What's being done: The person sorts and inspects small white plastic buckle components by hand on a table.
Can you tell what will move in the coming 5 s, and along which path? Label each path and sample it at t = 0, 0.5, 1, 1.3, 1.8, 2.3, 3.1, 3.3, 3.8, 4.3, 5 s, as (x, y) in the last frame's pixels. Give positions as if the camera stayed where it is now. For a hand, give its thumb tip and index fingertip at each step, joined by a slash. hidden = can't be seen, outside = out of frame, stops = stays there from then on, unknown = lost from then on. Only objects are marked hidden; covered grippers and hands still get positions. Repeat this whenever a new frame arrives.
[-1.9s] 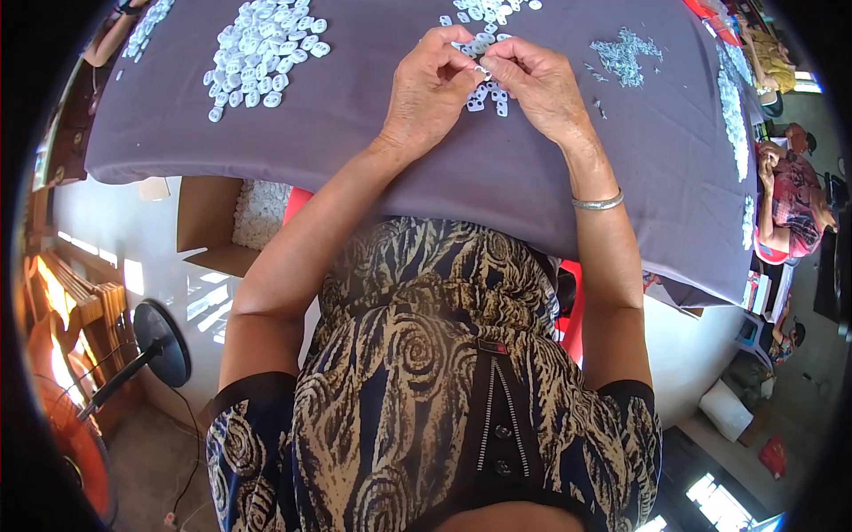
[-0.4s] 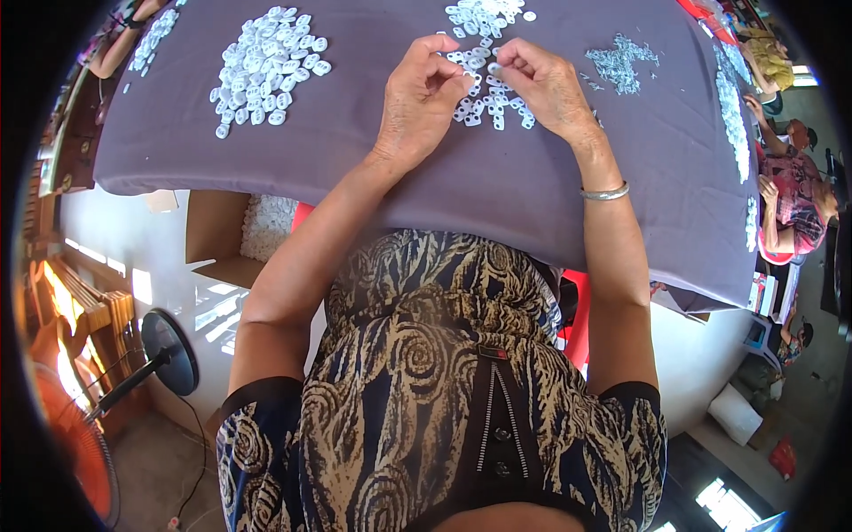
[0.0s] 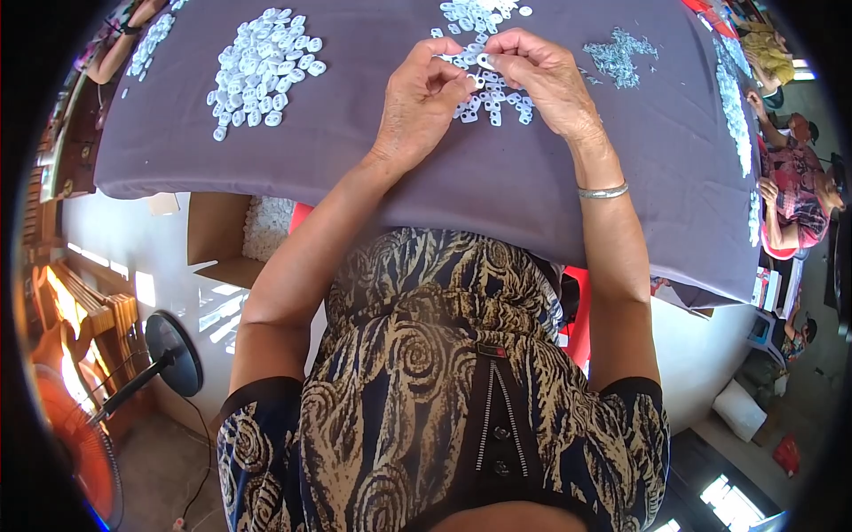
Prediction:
white oval buckle cap: (486, 61) (481, 63) (481, 63) (482, 62) (482, 66) (479, 66) (465, 69) (468, 67) (474, 67) (473, 74) hidden
left hand: (472, 83)/(461, 56) (473, 85)/(463, 58) (473, 85)/(463, 58) (472, 85)/(463, 58) (471, 85)/(464, 59) (472, 84)/(463, 58) (457, 79)/(443, 54) (456, 77)/(443, 53) (456, 67)/(454, 50) (465, 73)/(458, 51) (456, 76)/(462, 56)
right hand: (495, 58)/(484, 51) (490, 61)/(482, 57) (490, 61)/(481, 57) (490, 62)/(483, 57) (491, 61)/(480, 59) (486, 66)/(479, 62) (473, 71)/(471, 69) (470, 76)/(470, 66) (479, 81)/(480, 65) (465, 89)/(470, 66) (455, 92)/(472, 80)

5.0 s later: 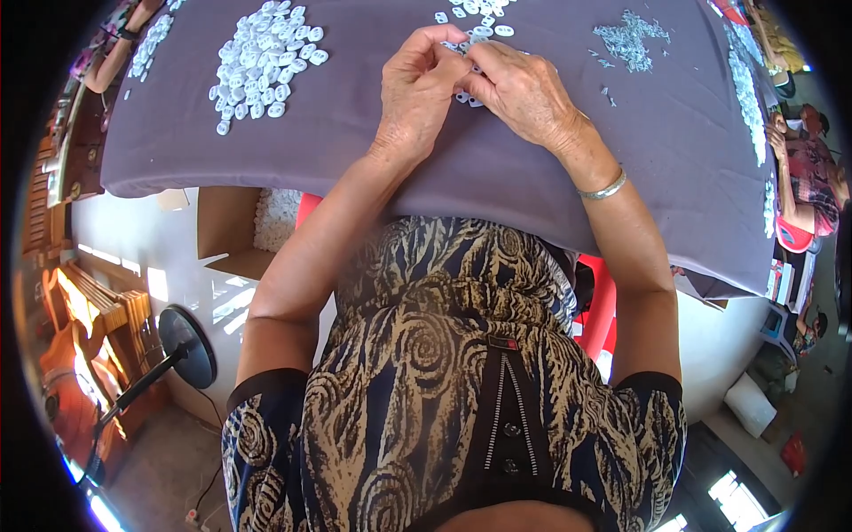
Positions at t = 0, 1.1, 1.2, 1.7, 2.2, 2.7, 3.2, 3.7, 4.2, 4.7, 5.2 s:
small metal pin: hidden hidden hidden hidden hidden hidden hidden (593, 53) (473, 43) (474, 50) (471, 55)
left hand: (462, 60)/(467, 40) (452, 52)/(449, 37) (462, 59)/(459, 39) (472, 61)/(467, 27) (472, 62)/(473, 29) (462, 62)/(464, 31) (472, 72)/(470, 45) (477, 69)/(473, 42) (466, 60)/(458, 28) (470, 65)/(464, 32) (469, 64)/(463, 37)
right hand: (462, 77)/(479, 64) (493, 58)/(502, 54) (490, 57)/(497, 55) (485, 50)/(476, 43) (490, 60)/(481, 58) (541, 36)/(540, 35) (611, 66)/(614, 65) (598, 59)/(593, 56) (480, 39)/(474, 38) (478, 42)/(472, 48) (477, 47)/(477, 52)

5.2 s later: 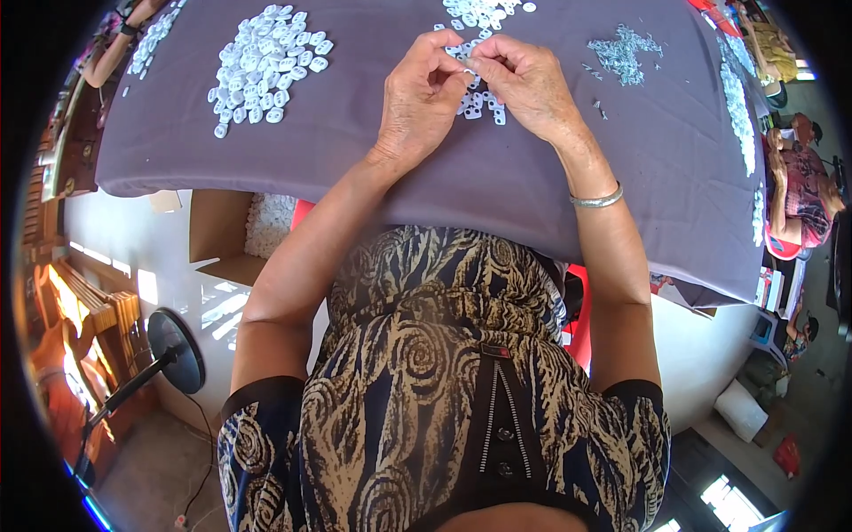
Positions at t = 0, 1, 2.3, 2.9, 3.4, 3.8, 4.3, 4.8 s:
white plastic buckle plate: (471, 74) (462, 74) (457, 66) (457, 65) (457, 64) (457, 66) (457, 70) (466, 73)
white oval buckle cap: hidden hidden hidden hidden (492, 60) (495, 58) (493, 61) (477, 49)
left hand: (466, 76)/(460, 49) (455, 74)/(447, 44) (448, 69)/(441, 40) (450, 69)/(443, 40) (448, 69)/(442, 40) (450, 70)/(443, 41) (450, 71)/(445, 43) (455, 74)/(455, 43)
right hand: (474, 59)/(474, 64) (509, 37)/(502, 42) (500, 40)/(492, 27) (493, 57)/(498, 50) (496, 62)/(501, 57) (500, 62)/(498, 50) (496, 61)/(495, 52) (484, 49)/(478, 41)

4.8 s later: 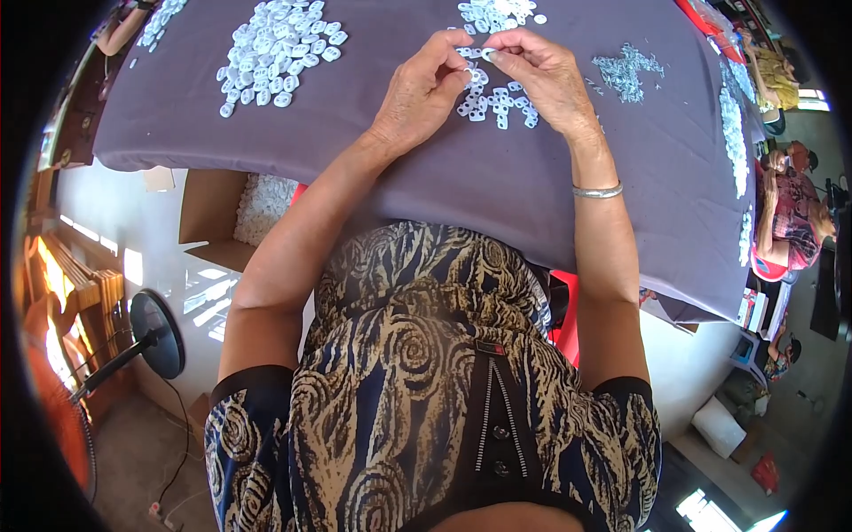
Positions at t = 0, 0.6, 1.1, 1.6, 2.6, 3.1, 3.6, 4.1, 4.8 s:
white oval buckle cap: (489, 53) (485, 56) (488, 57) (482, 57) (481, 58) (472, 63) (474, 60) (477, 62) hidden
right hand: (495, 54)/(489, 46) (495, 55)/(485, 48) (494, 55)/(485, 50) (489, 56)/(480, 51) (488, 53)/(480, 51) (478, 62)/(471, 58) (469, 77)/(474, 57) (475, 78)/(468, 59) (456, 91)/(482, 83)

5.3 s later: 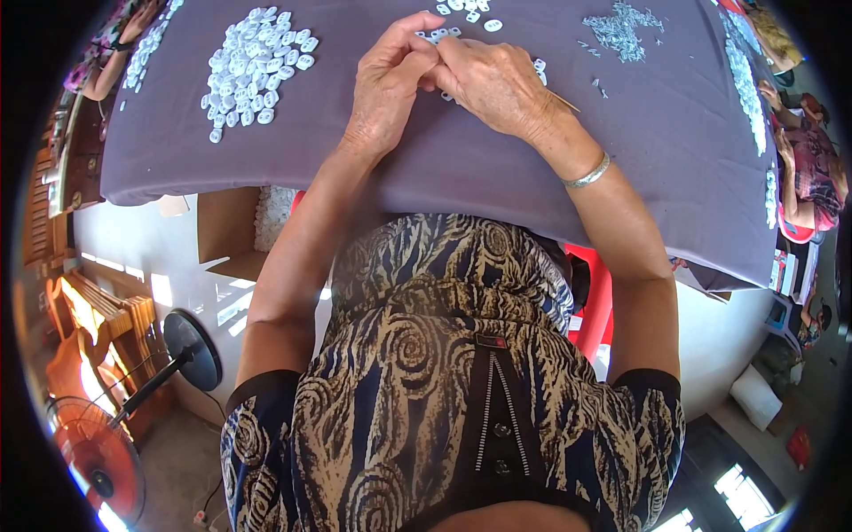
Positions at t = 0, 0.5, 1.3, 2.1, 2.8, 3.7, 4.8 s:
white plastic buckle plate: hidden hidden hidden (471, 35) (448, 44) (437, 57) (442, 60)
left hand: (430, 55)/(445, 26) (308, 26)/(305, 14) (396, 16)/(416, 45) (421, 26)/(427, 46) (442, 50)/(432, 16) (430, 58)/(423, 27) (439, 60)/(432, 33)
right hand: (429, 72)/(454, 60) (492, 31)/(493, 28) (489, 63)/(494, 57) (477, 24)/(470, 25) (456, 42)/(450, 43) (611, 27)/(612, 25) (618, 79)/(618, 77)

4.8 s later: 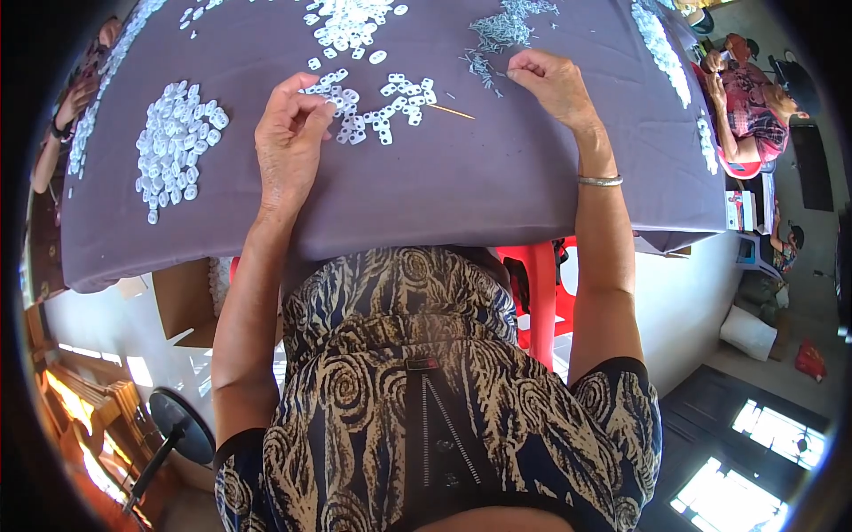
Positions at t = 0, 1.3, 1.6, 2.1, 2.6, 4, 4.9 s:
white plastic buckle plate: (333, 104) (347, 97) (348, 98) (348, 98) hidden (319, 93) (352, 103)
small metal pin: (505, 74) (337, 86) (337, 90) (340, 93) hidden hidden (349, 93)
left hand: (330, 105)/(319, 79) (341, 100)/(327, 75) (344, 102)/(330, 79) (344, 102)/(330, 79) (343, 104)/(327, 82) (316, 96)/(302, 81) (347, 105)/(333, 83)
right hand: (514, 74)/(514, 71) (336, 78)/(337, 79) (338, 84)/(337, 85) (337, 88)/(340, 85) (335, 92)/(351, 92) (355, 95)/(361, 86) (348, 71)/(344, 69)

